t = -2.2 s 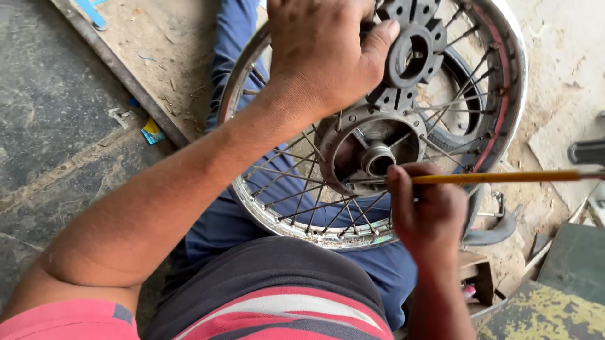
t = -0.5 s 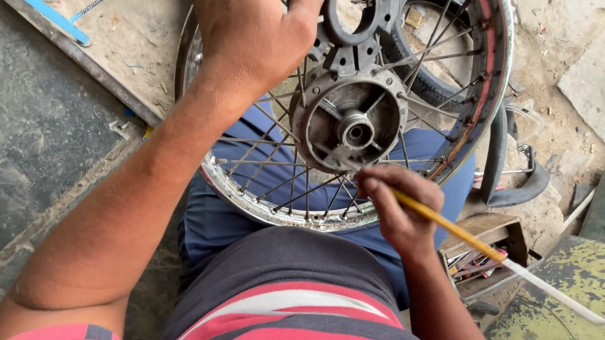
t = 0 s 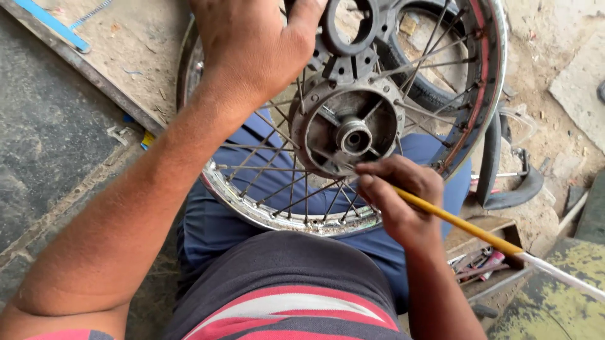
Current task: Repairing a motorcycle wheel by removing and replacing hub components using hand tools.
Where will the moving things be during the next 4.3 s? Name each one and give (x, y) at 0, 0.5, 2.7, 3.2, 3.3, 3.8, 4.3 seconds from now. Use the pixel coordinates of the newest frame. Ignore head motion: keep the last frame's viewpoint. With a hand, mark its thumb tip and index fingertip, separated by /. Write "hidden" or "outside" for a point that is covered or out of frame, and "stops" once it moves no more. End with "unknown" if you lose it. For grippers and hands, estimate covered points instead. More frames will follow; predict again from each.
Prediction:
spoked motorcycle wheel: hidden (352, 106) hidden hidden hidden (372, 110) (373, 103)
black rubber hub damper: hidden (356, 18) hidden hidden hidden (360, 31) (365, 19)
thin yellow paintbrush: (458, 223) (462, 223) hidden hidden (524, 262) (543, 218) (503, 238)

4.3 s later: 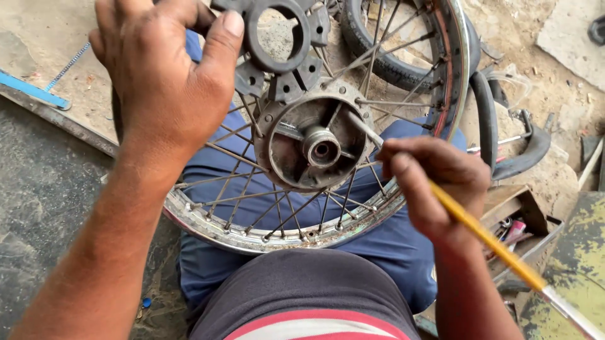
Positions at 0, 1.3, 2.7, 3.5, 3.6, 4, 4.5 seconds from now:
spoked motorcycle wheel: (310, 113) (299, 119) (289, 124) stops
black rubber hub damper: (277, 35) (271, 45) (275, 44) (270, 42) (270, 45) (274, 57) (261, 109)
thin yellow paintbrush: (468, 222) (438, 140) (420, 246) (455, 216) (436, 216) (449, 206) (424, 203)
right hand: (405, 159)/(394, 152) (361, 81)/(357, 117) (358, 195)/(365, 204) (396, 152)/(389, 165) (387, 150)/(384, 163) (399, 149)/(386, 156) (364, 161)/(354, 149)

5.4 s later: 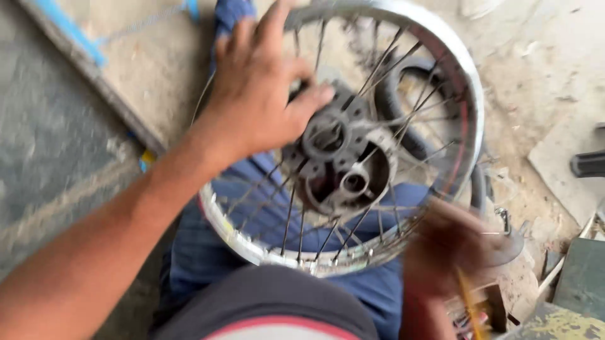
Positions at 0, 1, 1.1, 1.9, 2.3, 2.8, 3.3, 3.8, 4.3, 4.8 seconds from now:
spoked motorcycle wheel: (342, 156) (341, 156) (347, 161) (353, 166) (347, 161) (348, 163) (349, 161) (347, 162) (347, 162) (352, 153)
black rubber hub damper: (327, 136) (380, 206) (387, 245) (413, 240) (366, 163) (358, 128) (355, 126) (355, 127) (344, 146) (320, 160)
thin yellow paintbrush: (463, 283) (458, 260) (504, 278) (513, 269) (446, 211) (516, 235) (512, 231) (524, 240) (458, 248) (449, 279)
left hand: (329, 96)/(309, 85) (331, 89)/(307, 84) (335, 86)/(310, 80) (326, 115)/(310, 94) (322, 117)/(318, 93) (331, 122)/(323, 82) (317, 127)/(318, 82) (316, 123)/(313, 87) (317, 122)/(312, 87) (319, 119)/(316, 83)
right hand: (444, 216)/(424, 198) (394, 227)/(427, 226) (413, 277)/(446, 269) (487, 298)/(500, 292) (391, 183)/(414, 152) (514, 172)/(488, 129) (490, 171)/(454, 161) (471, 178)/(442, 181) (442, 192)/(417, 199) (420, 230)/(404, 221)

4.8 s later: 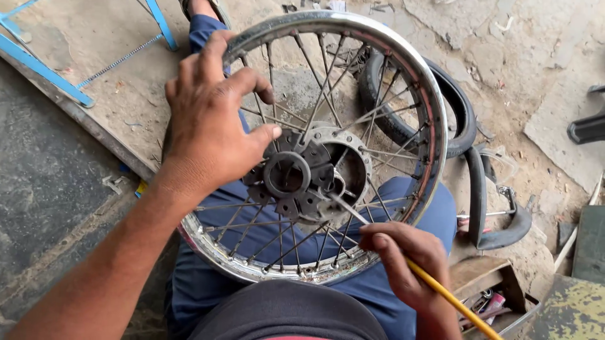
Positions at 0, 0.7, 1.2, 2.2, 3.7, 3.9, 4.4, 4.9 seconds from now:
thin yellow paintbrush: (425, 278) (441, 282) (391, 285) (471, 202) (426, 166) (455, 168) (504, 227) (448, 243)
right hand: (392, 232)/(377, 224) (400, 229)/(378, 220) (356, 223)/(349, 217) (379, 168)/(365, 181) (369, 143)/(363, 173) (374, 146)/(362, 173) (466, 188)/(433, 203) (376, 184)/(367, 193)

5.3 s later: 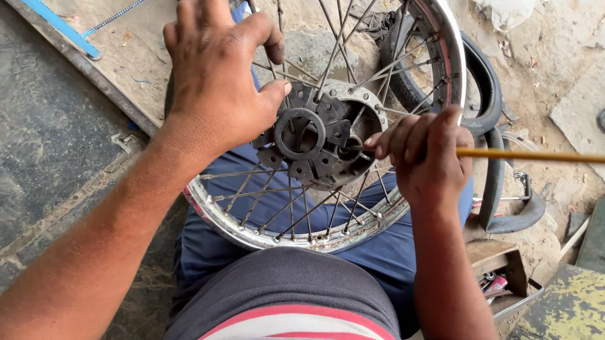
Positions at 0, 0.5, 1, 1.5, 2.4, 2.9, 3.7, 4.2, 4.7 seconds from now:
spoked motorcycle wheel: (331, 127) (325, 130) (311, 124) (277, 131) (323, 117) (319, 120) (336, 110) stops
black rubber hub damper: (300, 133) (300, 135) (297, 135) (275, 120) (298, 124) (298, 124) (317, 124) (296, 146) (285, 156)
thin yellow paintbrush: (492, 154) (419, 114) (389, 98) (373, 90) (384, 77) (359, 73) (485, 90) hidden hidden
left hand: (284, 84)/(269, 58) (282, 89)/(270, 63) (271, 99)/(257, 63) (244, 99)/(234, 69) (292, 80)/(292, 69) (270, 82)/(276, 74) (318, 136)/(320, 103) (315, 139)/(303, 124) (305, 157)/(299, 137)
right hand: (456, 115)/(415, 161) (443, 88)/(412, 140) (412, 59)/(390, 102) (340, 104)/(328, 110) (359, 107)/(351, 118) (345, 102)/(347, 122) (482, 116)/(480, 117) (408, 249)/(405, 245) (393, 248)/(389, 250)

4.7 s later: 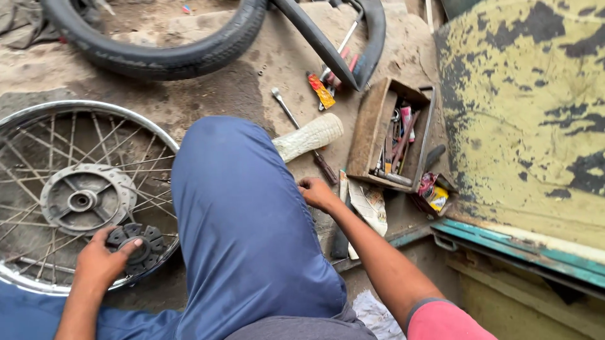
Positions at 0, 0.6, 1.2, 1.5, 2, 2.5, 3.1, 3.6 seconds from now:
black rubber hub damper: (135, 248) (133, 243) (131, 245) (127, 249) (119, 251) (116, 249) (136, 245) (141, 237)
wooden-handled wire brush: hidden (383, 118) (388, 121) (384, 126) (378, 125) (383, 138) (394, 132) (339, 83)
left hand: (139, 243)/(115, 229) (139, 237)/(112, 225) (139, 237)/(112, 227) (136, 240)/(109, 231) (131, 241)/(109, 231) (128, 241)/(106, 230) (139, 239)/(114, 228) (143, 219)/(116, 207)
right hand: (296, 189)/(298, 188) (391, 124)/(396, 117) (381, 123)/(410, 117) (394, 135)/(407, 121) (373, 120)/(396, 88) (377, 125)/(385, 112) (399, 107)/(404, 106) (365, 96)/(368, 84)

